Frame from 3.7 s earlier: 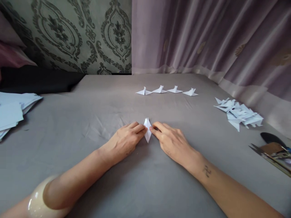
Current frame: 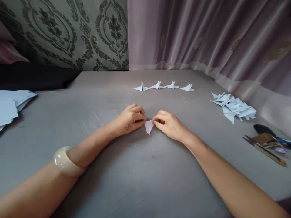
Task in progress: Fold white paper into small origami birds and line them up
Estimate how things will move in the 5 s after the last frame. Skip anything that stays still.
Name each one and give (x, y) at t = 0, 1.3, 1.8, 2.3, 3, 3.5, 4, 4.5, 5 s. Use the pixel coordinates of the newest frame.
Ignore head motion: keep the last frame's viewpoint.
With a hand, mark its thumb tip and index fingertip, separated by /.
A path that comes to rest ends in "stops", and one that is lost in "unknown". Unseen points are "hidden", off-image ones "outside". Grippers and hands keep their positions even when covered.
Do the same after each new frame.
white origami bird: (149, 127) (150, 131) (149, 134) (153, 128) (161, 126) (159, 118) (157, 123) (156, 123) (159, 122)
left hand: (145, 121)/(146, 123) (149, 127)/(147, 126) (149, 129)/(148, 129) (151, 122)/(149, 125) (159, 123)/(156, 126) (156, 123)/(157, 126) (152, 123)/(154, 123) (151, 125)/(156, 126) (151, 126)/(156, 126)
right hand: (155, 122)/(153, 126) (152, 126)/(150, 125) (155, 125)/(153, 129) (154, 124)/(152, 126) (163, 117)/(159, 123) (158, 123)/(156, 112) (161, 127)/(154, 118) (162, 123)/(158, 124) (164, 122)/(165, 120)

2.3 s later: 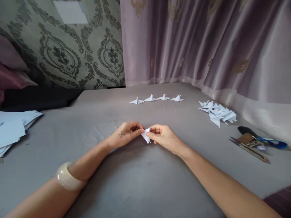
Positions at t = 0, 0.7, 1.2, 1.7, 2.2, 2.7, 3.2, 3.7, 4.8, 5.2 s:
white origami bird: (146, 136) (152, 133) (151, 126) (150, 131) (150, 131) (153, 131) (148, 136) (146, 134) stops
left hand: (145, 130)/(143, 133) (150, 130)/(149, 134) (148, 131)/(150, 134) (145, 131)/(147, 131) (145, 134)/(150, 134) (146, 135)/(150, 135) (145, 134)/(146, 130) (145, 131)/(142, 134) (146, 135)/(147, 129) (145, 132)/(146, 127)
right hand: (147, 132)/(146, 135) (153, 125)/(150, 131) (151, 131)/(148, 122) (154, 135)/(148, 127) (155, 131)/(152, 132) (158, 130)/(157, 128) (152, 133)/(156, 139) (148, 132)/(147, 133) (156, 135)/(152, 129) (155, 132)/(151, 132)

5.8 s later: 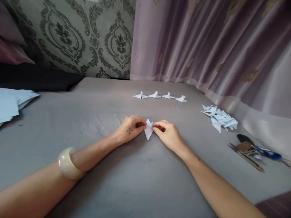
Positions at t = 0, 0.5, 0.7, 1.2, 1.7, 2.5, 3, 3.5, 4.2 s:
left hand: (145, 127)/(147, 127) (146, 128)/(147, 129) (146, 127)/(147, 130) (147, 128)/(146, 132) (146, 132)/(145, 136) (151, 129)/(147, 133) (144, 130)/(148, 130) (151, 128)/(150, 128) (151, 128)/(153, 131)
right hand: (154, 128)/(151, 127) (152, 128)/(151, 131) (152, 129)/(151, 132) (152, 130)/(152, 133) (153, 132)/(151, 135) (153, 130)/(150, 132) (156, 131)/(151, 127) (159, 130)/(154, 130) (151, 122)/(151, 130)

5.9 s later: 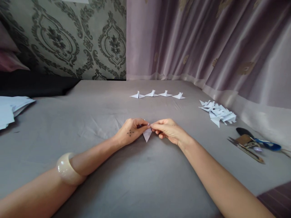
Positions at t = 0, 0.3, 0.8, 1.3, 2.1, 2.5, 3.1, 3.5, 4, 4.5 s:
white origami bird: (147, 133) (147, 133) (146, 131) (146, 131) (145, 123) (145, 122) (144, 128) stops
left hand: (149, 126)/(151, 128) (150, 126)/(151, 129) (148, 125)/(149, 128) (147, 125)/(149, 128) (143, 125)/(140, 124) (140, 124)/(142, 123) (145, 125)/(145, 125) stops
right hand: (150, 127)/(152, 129) (152, 128)/(152, 129) (153, 128)/(155, 131) (151, 126)/(150, 128) (150, 130)/(146, 131) (146, 126)/(147, 127) (148, 126)/(147, 124) (148, 126)/(147, 126) (145, 121)/(145, 126) (147, 123)/(146, 126)

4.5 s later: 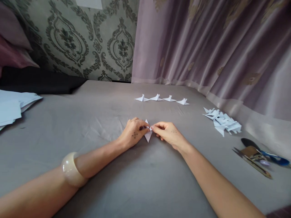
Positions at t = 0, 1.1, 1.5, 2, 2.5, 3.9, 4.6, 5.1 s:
white origami bird: (148, 132) (149, 131) (150, 131) (128, 113) (126, 110) (127, 97) stops
left hand: (149, 129)/(151, 129) (151, 128)/(152, 131) (150, 128)/(150, 129) (127, 112)/(124, 107) (123, 109)/(121, 109) (122, 95)/(117, 93) (145, 100)/(143, 101) unknown
right hand: (152, 127)/(150, 130) (153, 128)/(155, 132) (155, 127)/(159, 130) (156, 127)/(159, 132) (156, 129)/(158, 133) (155, 129)/(155, 132) stops

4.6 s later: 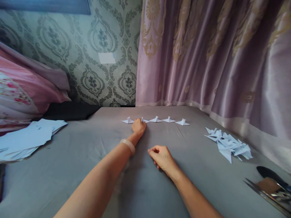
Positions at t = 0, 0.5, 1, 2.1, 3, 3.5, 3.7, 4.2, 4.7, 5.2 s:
white square paper sheet: hidden hidden hidden hidden (26, 133) (36, 129) (26, 123) (138, 144) (141, 152) (141, 151)
right hand: (149, 151)/(149, 155) (149, 151)/(149, 155) (149, 151)/(149, 155) (147, 149)/(150, 153) (147, 149)/(151, 153) (146, 149)/(150, 153) (145, 150)/(148, 154) (149, 146)/(148, 139) (154, 156)/(146, 158) (151, 153)/(156, 166)

